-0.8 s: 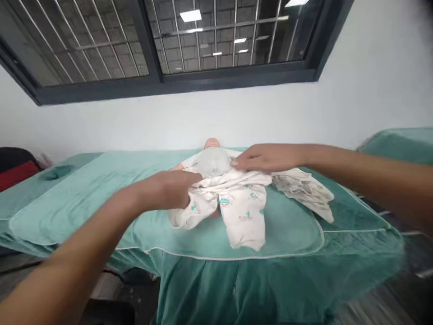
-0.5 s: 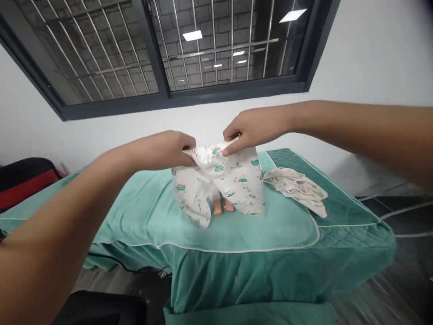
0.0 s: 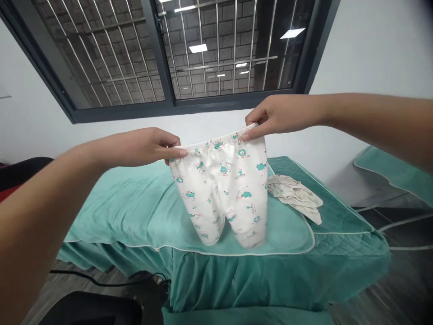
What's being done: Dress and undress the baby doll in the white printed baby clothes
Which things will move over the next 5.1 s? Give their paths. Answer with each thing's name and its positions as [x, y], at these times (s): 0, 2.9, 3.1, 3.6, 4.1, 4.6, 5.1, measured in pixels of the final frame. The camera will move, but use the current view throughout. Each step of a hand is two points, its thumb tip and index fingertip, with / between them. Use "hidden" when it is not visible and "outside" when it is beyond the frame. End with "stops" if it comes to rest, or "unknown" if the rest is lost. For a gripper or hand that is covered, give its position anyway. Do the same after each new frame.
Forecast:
white baby pants with teal print: [222, 183] [208, 214] [208, 214] [209, 205] [233, 182] [222, 202] [166, 229]
white baby shirt with teal print: hidden [222, 181] [222, 181] [222, 179] [249, 182] [220, 213] [163, 236]
left hand: [186, 156]/[170, 158] [169, 166]/[169, 171] [168, 170]/[166, 172] [209, 192]/[210, 191] [219, 174]/[222, 172] [208, 196]/[206, 188] [157, 237]/[153, 223]
right hand: [239, 127]/[257, 130] [185, 157]/[188, 163] [203, 158]/[208, 165] [218, 173]/[219, 173] [241, 168]/[240, 170] [218, 191]/[210, 192] [174, 228]/[167, 226]

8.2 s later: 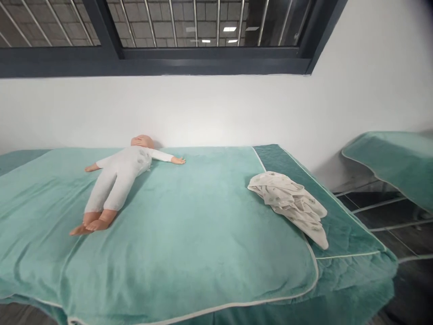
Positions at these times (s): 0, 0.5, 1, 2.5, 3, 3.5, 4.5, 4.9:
white baby shirt with gray print: hidden hidden [271, 186] [209, 206] [208, 207] [199, 213] [182, 219] [199, 216]
white baby pants with gray print: [292, 202] [292, 202] [294, 205] [293, 179] [300, 206] [301, 207] [305, 210] [305, 210]

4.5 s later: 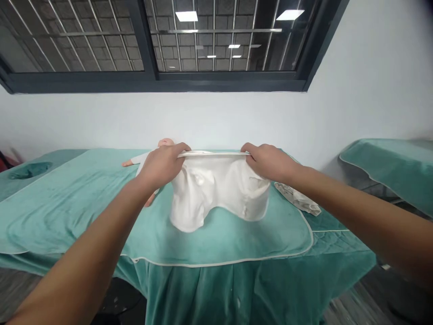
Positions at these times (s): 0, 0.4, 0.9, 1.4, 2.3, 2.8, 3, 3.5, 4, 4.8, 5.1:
white baby shirt with gray print: [218, 185] [227, 186] [222, 192] [220, 193] [222, 187] [222, 183] [222, 182] [223, 180] [226, 181] stops
left hand: [180, 158]/[189, 155] [182, 167]/[178, 168] [194, 175]/[192, 171] [209, 182]/[206, 177] [211, 173]/[203, 167] [213, 168]/[204, 164] [214, 170]/[205, 166] [218, 178]/[211, 172] [217, 178]/[212, 173] unknown
right hand: [250, 157]/[243, 154] [275, 168]/[268, 169] [249, 168]/[245, 165] [228, 181]/[233, 173] [231, 171]/[235, 166] [230, 169]/[235, 165] [229, 170]/[235, 165] [233, 187]/[230, 183] [262, 176]/[265, 179] [255, 169]/[254, 163] [253, 171]/[252, 168]

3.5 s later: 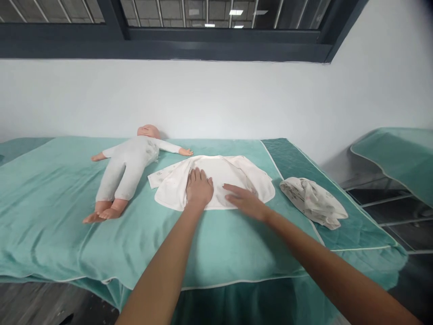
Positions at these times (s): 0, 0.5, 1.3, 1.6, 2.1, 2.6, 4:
right hand: [228, 193]/[225, 185] [264, 176]/[267, 179] [256, 166]/[255, 159] [254, 168]/[252, 164] [217, 171]/[218, 162] [219, 171]/[226, 162] [222, 201]/[226, 186]

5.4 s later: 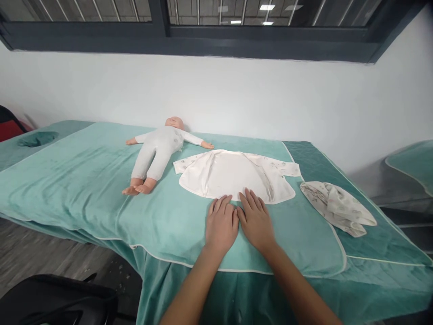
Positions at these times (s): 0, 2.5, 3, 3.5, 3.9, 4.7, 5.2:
baby doll with white cloth body: [164, 142] [188, 129] [240, 159] [240, 164] [241, 167] [249, 166] [249, 165]
white baby shirt with gray print: [234, 175] [234, 175] [234, 175] [234, 175] [197, 180] [216, 181] [217, 181]
left hand: [235, 213]/[237, 214] [174, 130]/[179, 137] [234, 164]/[233, 165] [225, 166]/[228, 172] [218, 170]/[222, 170] [196, 161]/[196, 160] [204, 160]/[203, 162]

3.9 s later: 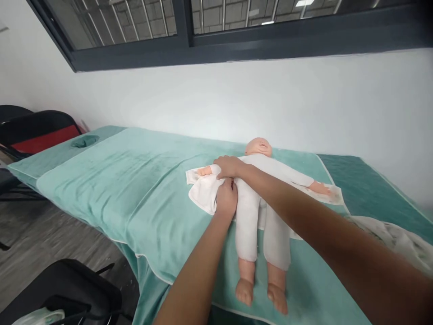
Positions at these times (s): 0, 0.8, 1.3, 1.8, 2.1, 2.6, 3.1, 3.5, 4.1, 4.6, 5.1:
baby doll with white cloth body: [260, 183] [271, 183] [271, 182] [270, 186] [269, 183] [262, 179] [252, 187] stops
white baby shirt with gray print: [208, 192] [230, 196] [230, 197] [230, 195] [232, 193] [234, 194] [240, 175] [245, 183] [237, 184] [236, 185] [288, 203]
left hand: [233, 184]/[237, 184] [210, 172]/[210, 171] [218, 172]/[217, 173] [212, 171]/[212, 167] [217, 172]/[217, 171] [247, 157]/[246, 161] [268, 168]/[267, 173] [236, 174]/[238, 178] [190, 179]/[193, 168] [191, 178]/[196, 165] [275, 158]/[274, 157]
right hand: [218, 178]/[216, 168] [221, 172]/[225, 171] [221, 172]/[227, 171] [239, 162]/[237, 159] [293, 167]/[292, 167] [285, 168]/[284, 165] [275, 173]/[272, 168] [277, 173]/[274, 169] [275, 174]/[275, 176] [293, 168]/[289, 175] [326, 170]/[326, 170]

